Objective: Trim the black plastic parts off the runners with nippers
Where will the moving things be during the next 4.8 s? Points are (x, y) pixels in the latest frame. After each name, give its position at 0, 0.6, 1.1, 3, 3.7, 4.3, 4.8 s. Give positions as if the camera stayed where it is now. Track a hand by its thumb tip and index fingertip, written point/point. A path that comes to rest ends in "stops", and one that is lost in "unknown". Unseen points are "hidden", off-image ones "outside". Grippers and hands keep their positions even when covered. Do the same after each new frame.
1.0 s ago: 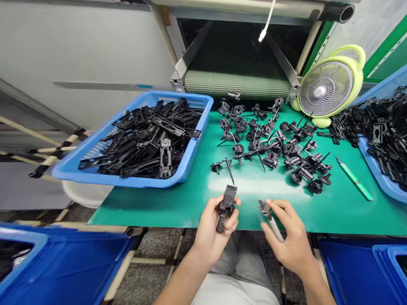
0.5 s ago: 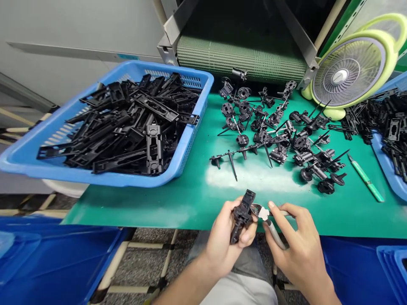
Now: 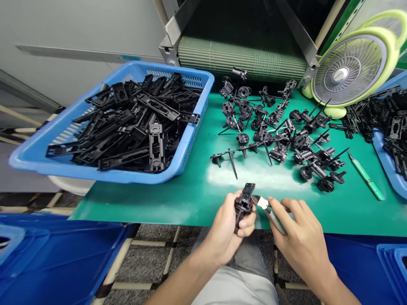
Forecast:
grey-handled nippers: (267, 209) (277, 217) (263, 245) (326, 196) (311, 192) (318, 196) (315, 197)
black plastic barrel bracket: (240, 215) (225, 205) (238, 235) (218, 205) (227, 193) (79, 266) outside
black plastic flat bracket: (247, 193) (249, 180) (249, 180) (249, 180) (249, 180) (280, 190) outside
left hand: (243, 192)/(249, 203) (227, 191)/(232, 190) (232, 213)/(248, 219) (223, 188)/(218, 195) (238, 191)/(237, 170) (287, 189)/(282, 181) unknown
right hand: (274, 213)/(268, 201) (273, 222)/(273, 202) (266, 249)/(260, 225) (317, 194)/(312, 181) (300, 199)/(300, 190) (305, 198)/(304, 188) unknown

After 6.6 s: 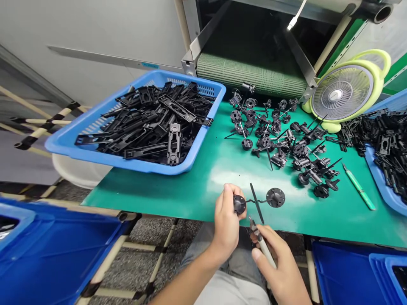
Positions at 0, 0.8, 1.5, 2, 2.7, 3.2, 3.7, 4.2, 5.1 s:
grey-handled nippers: (258, 236) (257, 223) (256, 203) (261, 193) (308, 192) (270, 224) (264, 218) (277, 181) (316, 189)
black plastic runner: (256, 202) (260, 210) (255, 190) (248, 167) (258, 168) (270, 197) (265, 198) (254, 166) (254, 166)
round black plastic part: (238, 204) (245, 210) (243, 191) (240, 185) (236, 176) (231, 180) (226, 183) (221, 187) (385, 257)
round black plastic part: (275, 197) (278, 209) (270, 187) (256, 176) (251, 175) (255, 202) (250, 202) (226, 173) outside
left hand: (229, 180)/(236, 203) (234, 186)/(241, 206) (229, 173)/(237, 190) unknown
right hand: (254, 248)/(251, 228) (249, 236)/(245, 230) (249, 213)/(249, 215) (261, 204)/(261, 207) (303, 208)/(291, 198) (263, 231)/(256, 228) (255, 231)/(257, 236) (274, 190)/(272, 191) (319, 187)/(311, 180)

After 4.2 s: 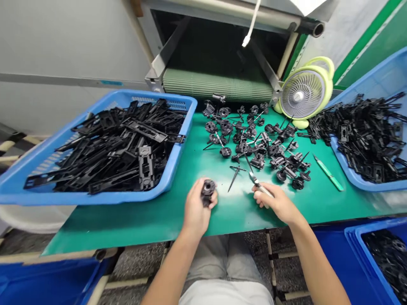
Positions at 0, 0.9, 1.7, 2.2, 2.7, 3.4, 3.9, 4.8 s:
grey-handled nippers: (258, 184) (292, 185) (288, 187) (286, 189) (290, 184) stops
black plastic runner: (236, 174) (236, 174) (46, 269) hidden hidden hidden hidden hidden
round black plastic part: (206, 200) (364, 237) hidden hidden hidden hidden hidden hidden
round black plastic part: (208, 186) (366, 230) hidden hidden hidden hidden hidden hidden
black plastic runner: hidden hidden hidden hidden (220, 144) (239, 187) (219, 184) (233, 185)
black plastic barrel bracket: hidden hidden hidden hidden (221, 151) (218, 201) (187, 190) (217, 198)
round black plastic part: hidden hidden hidden hidden hidden (245, 203) (214, 178) (222, 174)
left hand: (205, 177)/(212, 183) (381, 235)/(372, 219) (43, 292)/(60, 267) (125, 247)/(135, 234) (226, 149)/(223, 153) (227, 186)/(223, 194) (192, 189)/(192, 195) (227, 186)/(221, 177)
right hand: (255, 193)/(254, 194) (294, 183)/(288, 177) unknown

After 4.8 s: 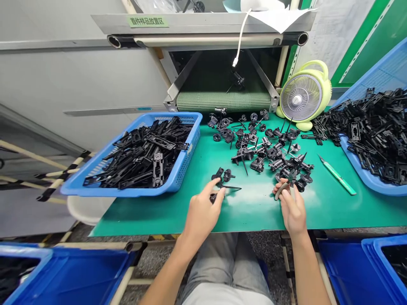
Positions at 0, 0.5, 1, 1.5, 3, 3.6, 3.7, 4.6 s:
grey-handled nippers: (286, 186) (285, 185) (285, 187) (285, 187) (273, 199) (252, 230) (248, 235) (250, 242)
black plastic runner: (228, 186) (228, 194) (232, 175) (213, 188) stops
black plastic barrel bracket: (213, 198) (205, 196) (209, 198) (195, 180) (241, 190) (224, 223) (226, 228) (223, 235)
black plastic flat bracket: hidden (209, 184) (217, 187) (196, 177) (244, 197) (240, 189) stops
round black plastic part: (218, 176) (225, 208) (241, 186) (208, 200) stops
round black plastic part: (227, 175) (228, 180) (225, 166) (214, 174) stops
left hand: (221, 187)/(218, 180) (218, 187)/(222, 180) (220, 181)/(221, 187) (202, 179)/(200, 188) (244, 188)/(246, 192) (229, 193)/(230, 214) (231, 196)/(232, 218) (232, 200)/(230, 225)
right hand: (285, 190)/(281, 181) (285, 190)/(282, 182) (285, 190)/(282, 182) (285, 190)/(282, 182) (265, 204)/(265, 195) (255, 234)/(245, 215) (254, 238)/(242, 219) (258, 247)/(245, 227)

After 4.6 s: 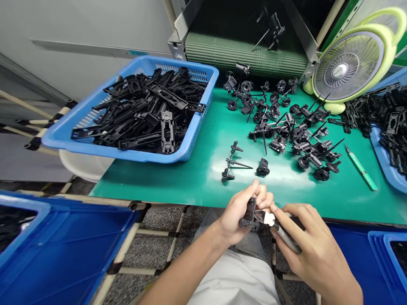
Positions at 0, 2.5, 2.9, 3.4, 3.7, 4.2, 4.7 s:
grey-handled nippers: (274, 224) hidden (268, 211) (263, 212) (258, 212) (254, 210) (253, 212)
black plastic runner: (232, 163) (246, 167) (254, 181) (261, 190) (259, 192) (253, 192) (256, 197)
round black plastic part: (227, 175) (242, 185) (238, 187) (244, 192) (242, 194) (234, 193) (236, 197)
round black plastic part: (236, 147) (243, 152) (270, 172) (280, 188) (278, 190) (272, 189) (275, 195)
left hand: (261, 179)/(257, 206) (248, 182)/(237, 163) (237, 166)/(242, 181) (236, 169)/(240, 187) (233, 170)/(238, 189) (226, 169)/(230, 188) (226, 173)/(232, 191)

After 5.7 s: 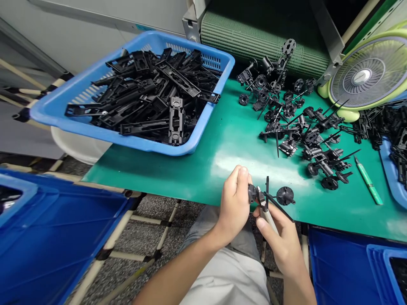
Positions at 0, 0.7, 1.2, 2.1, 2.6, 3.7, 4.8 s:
grey-handled nippers: (265, 209) (267, 194) (264, 179) (273, 228) (272, 215) (285, 172) (319, 187)
black plastic runner: (268, 196) (267, 180) (268, 151) (270, 169) (277, 190) (252, 162) (252, 162)
round black plastic part: (252, 194) (253, 179) (252, 183) (251, 191) hidden (235, 170) hidden
round black plastic part: (285, 196) (283, 179) (270, 165) (253, 177) (258, 193) (237, 159) hidden
left hand: (246, 166)/(247, 186) (244, 155)/(247, 172) unknown
right hand: (256, 219)/(253, 220) (258, 202)/(259, 202) (262, 190)/(267, 195) (272, 237)/(263, 223) (265, 225)/(257, 217) (279, 180)/(278, 182) (324, 188)/(317, 178)

